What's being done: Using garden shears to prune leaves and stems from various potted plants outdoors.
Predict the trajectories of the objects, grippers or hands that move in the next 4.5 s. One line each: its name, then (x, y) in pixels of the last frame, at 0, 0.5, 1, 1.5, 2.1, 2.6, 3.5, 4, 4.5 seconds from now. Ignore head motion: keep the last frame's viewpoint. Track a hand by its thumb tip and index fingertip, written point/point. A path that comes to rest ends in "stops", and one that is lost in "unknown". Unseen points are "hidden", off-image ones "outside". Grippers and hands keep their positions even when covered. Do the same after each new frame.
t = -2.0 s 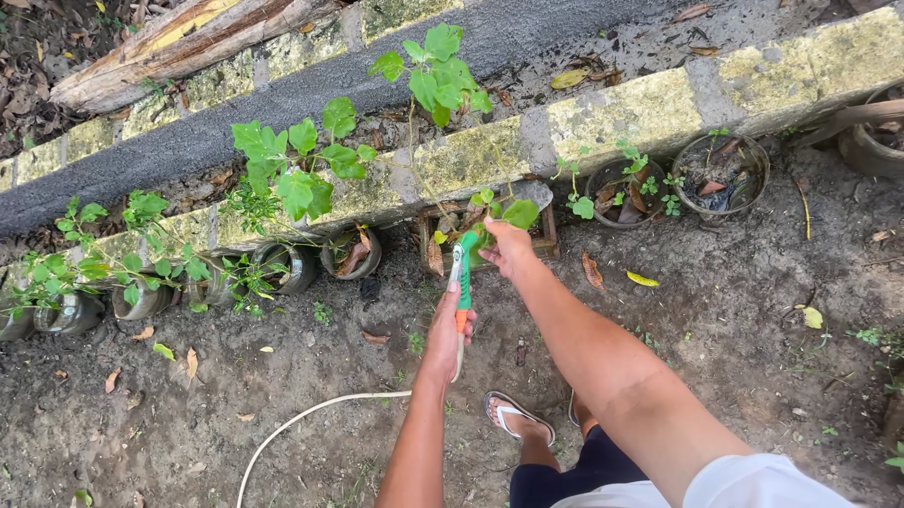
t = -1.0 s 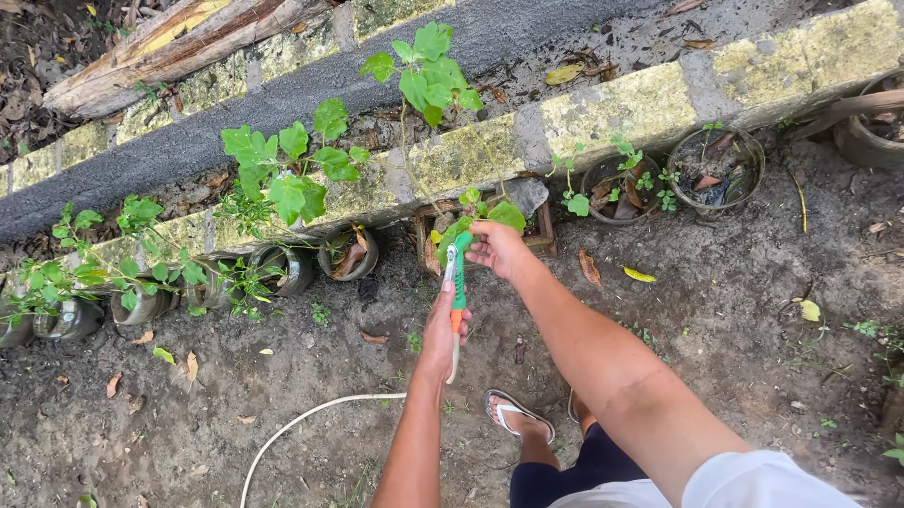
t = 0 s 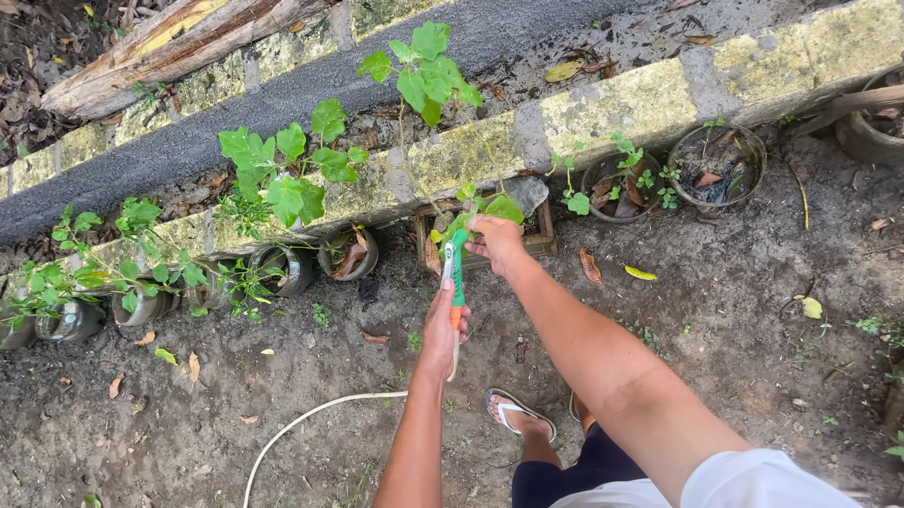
green and orange hose spray nozzle: (455, 277) (456, 276) (445, 277) (451, 274) (459, 277) (466, 282) (462, 259) (429, 229) (432, 221)
left hand: (447, 284)/(464, 289) (448, 284)/(465, 287) (431, 284)/(458, 293) (435, 280)/(463, 284) (445, 281)/(471, 288) (452, 288)/(477, 296) (448, 260)/(475, 272) (412, 230)/(449, 240) (416, 225)/(450, 235)
right hand: (473, 223)/(469, 221) (476, 221)/(470, 221) (492, 215)/(477, 222) (490, 224)/(496, 232) (482, 244)/(489, 232) (488, 218)/(490, 231) (489, 202)/(497, 197) (466, 175)/(474, 160) (461, 158)/(478, 136)

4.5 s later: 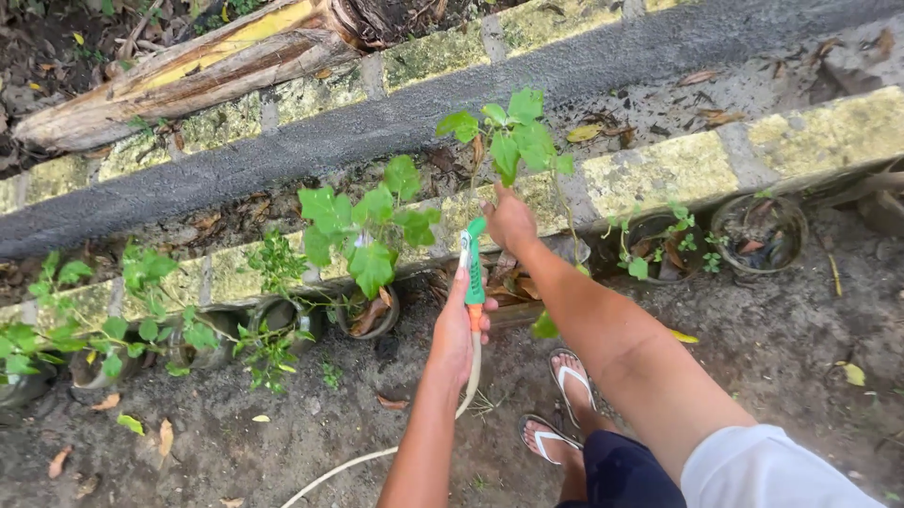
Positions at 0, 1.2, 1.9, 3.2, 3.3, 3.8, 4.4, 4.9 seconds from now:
green and orange hose spray nozzle: (473, 270) (480, 249) (483, 250) (483, 249) (483, 250) (483, 247) (483, 236) (489, 232)
left hand: (460, 274)/(488, 284) (469, 255)/(493, 261) (472, 255)/(495, 263) (471, 255)/(494, 265) (471, 256)/(493, 266) (472, 254)/(491, 268) (479, 246)/(494, 255) (486, 240)/(497, 252)
right hand: (483, 200)/(500, 179) (489, 176)/(500, 173) (483, 184)/(489, 203) (469, 177)/(474, 180) (468, 182)/(466, 184) (473, 193)/(467, 176) (482, 178)/(468, 185) (499, 173)/(482, 179)

